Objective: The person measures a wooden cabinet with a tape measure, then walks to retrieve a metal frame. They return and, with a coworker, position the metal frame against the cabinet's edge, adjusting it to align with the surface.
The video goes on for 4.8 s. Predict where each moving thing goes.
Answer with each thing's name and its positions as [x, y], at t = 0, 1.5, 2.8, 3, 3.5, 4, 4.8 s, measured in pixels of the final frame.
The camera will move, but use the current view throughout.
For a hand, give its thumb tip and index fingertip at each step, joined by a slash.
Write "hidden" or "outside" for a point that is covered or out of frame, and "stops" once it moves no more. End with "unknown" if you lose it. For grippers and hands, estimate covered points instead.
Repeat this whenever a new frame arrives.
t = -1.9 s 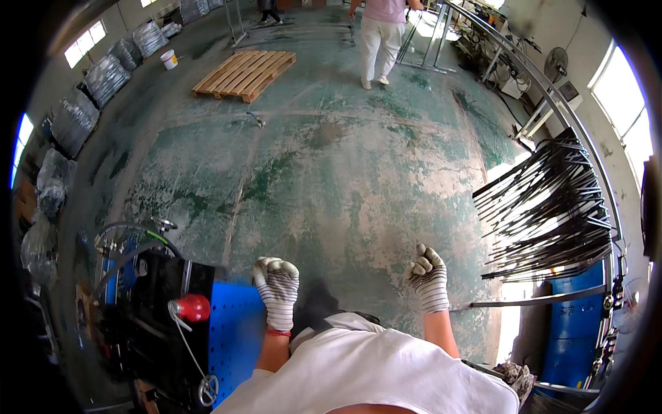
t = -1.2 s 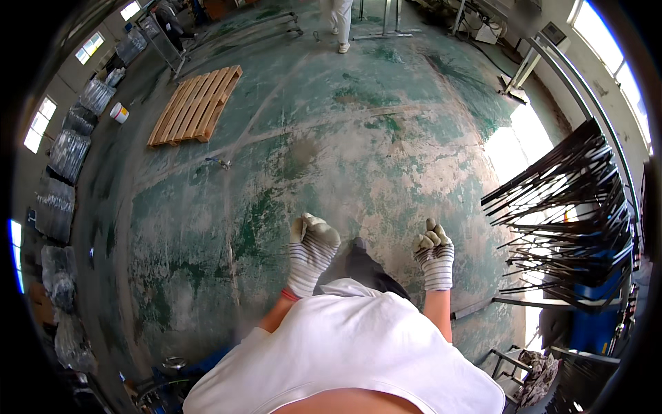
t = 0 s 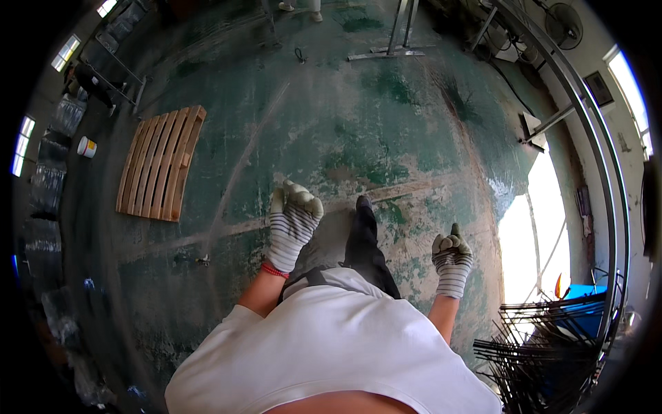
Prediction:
left hand: [282, 188]/[288, 186] outside outside outside outside outside outside
right hand: [457, 239]/[457, 224] [385, 2]/[381, 1] outside outside outside outside outside

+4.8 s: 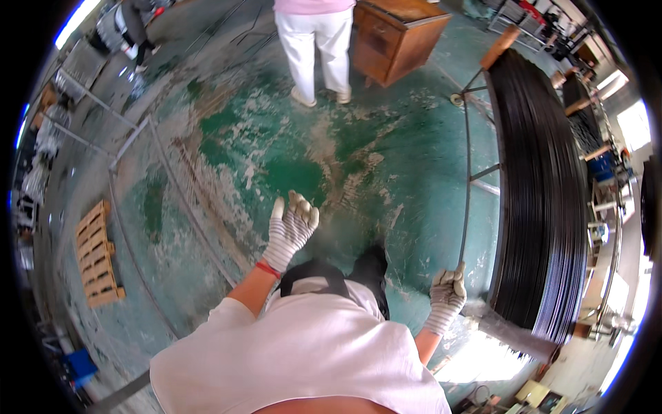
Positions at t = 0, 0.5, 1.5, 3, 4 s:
left hand: [283, 197]/[292, 194] [300, 186]/[305, 183] [224, 211]/[228, 210] [199, 211]/[200, 204] [185, 64]/[188, 61]
right hand: [462, 281]/[464, 264] [470, 167]/[469, 150] [351, 133]/[342, 121] [321, 96]/[315, 95] [250, 42]/[245, 41]

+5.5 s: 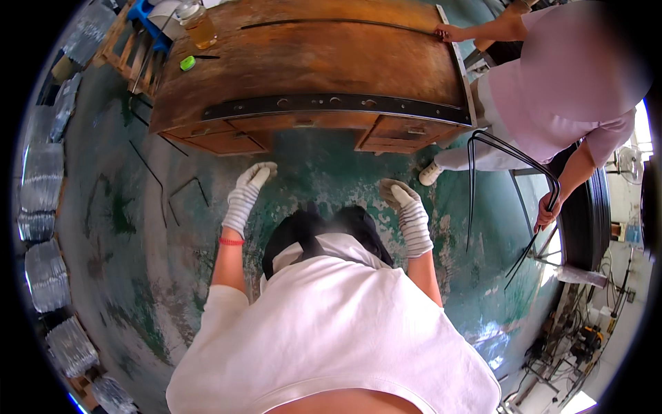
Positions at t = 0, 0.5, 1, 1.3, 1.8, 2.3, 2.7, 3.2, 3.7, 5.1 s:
left hand: [266, 168]/[272, 166] [269, 116]/[274, 102] [268, 110]/[279, 97] [266, 107]/[283, 93] [245, 96]/[256, 96] [251, 92]/[263, 91] [255, 103]/[262, 96] [256, 102]/[261, 91] [232, 99]/[242, 89] [236, 104]/[240, 98]
right hand: [395, 188]/[386, 183] [350, 125]/[351, 119] [332, 107]/[327, 90] [340, 107]/[336, 90] [375, 143]/[367, 135] [367, 135]/[358, 127] [367, 136]/[357, 128] [366, 139]/[358, 130] [365, 135]/[355, 126] [352, 129]/[346, 122]

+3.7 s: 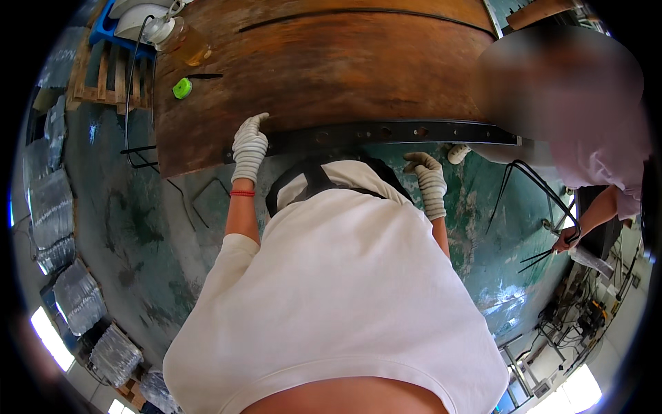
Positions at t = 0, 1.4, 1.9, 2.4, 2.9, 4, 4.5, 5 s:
left hand: [255, 132]/[263, 117] [260, 135]/[263, 125] [259, 137]/[262, 128] [231, 131]/[232, 118] [239, 132]/[243, 124] [269, 141]/[270, 135] [267, 134]/[270, 128] [268, 132]/[271, 127]
right hand: [416, 169]/[406, 158] [404, 165]/[396, 155] [402, 166]/[395, 156] [405, 166]/[394, 154] [402, 167]/[394, 156] [399, 171]/[391, 160] [529, 163]/[526, 163] [573, 176]/[573, 170]

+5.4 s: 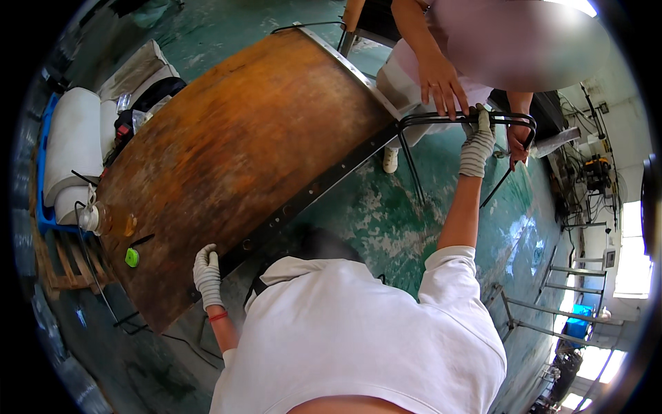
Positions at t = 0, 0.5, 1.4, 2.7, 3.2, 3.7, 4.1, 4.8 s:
U-shaped black metal rod frame: [471, 119] [499, 118] [528, 148] [435, 273] [407, 261] [390, 253] [386, 253] [392, 251]
left hand: [213, 254]/[213, 248] [211, 249]/[212, 243] [213, 243]/[215, 237] [223, 274]/[225, 267] [234, 292]/[235, 285] [230, 294]/[224, 281] [230, 289]/[212, 274] [244, 294]/[232, 283]
right hand: [483, 110]/[479, 106] [499, 112]/[503, 106] [550, 138]/[546, 132] [449, 243]/[439, 233] [415, 240]/[407, 234] [390, 234]/[384, 231] [382, 239]/[382, 239] [384, 245]/[382, 240]

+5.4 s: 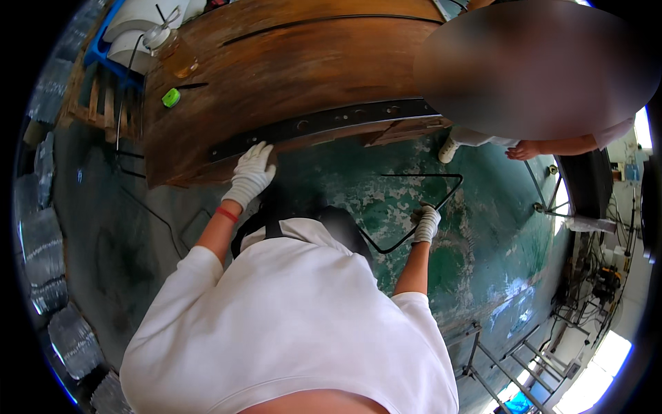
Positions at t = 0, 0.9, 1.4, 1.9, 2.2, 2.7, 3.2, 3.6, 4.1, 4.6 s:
U-shaped black metal rod frame: [428, 217] [436, 228] [432, 225] [433, 230] [432, 226] [431, 224] [431, 225] [433, 228] [431, 223] [429, 217]
left hand: [271, 168]/[267, 145] [335, 133]/[332, 104] [335, 132]/[339, 105] [347, 130]/[351, 105] [349, 132]/[352, 105] [311, 169]/[319, 138] [356, 126]/[358, 102] [358, 126]/[360, 103] [276, 197]/[280, 178] [273, 192]/[275, 175]
right hand: [422, 208]/[423, 201] [429, 220]/[429, 215] [427, 217]/[427, 208] [428, 223]/[429, 216] [425, 219]/[426, 211] [426, 217]/[426, 210] [426, 217]/[427, 210] [427, 222]/[428, 215] [425, 217]/[425, 209] [423, 211]/[423, 203]

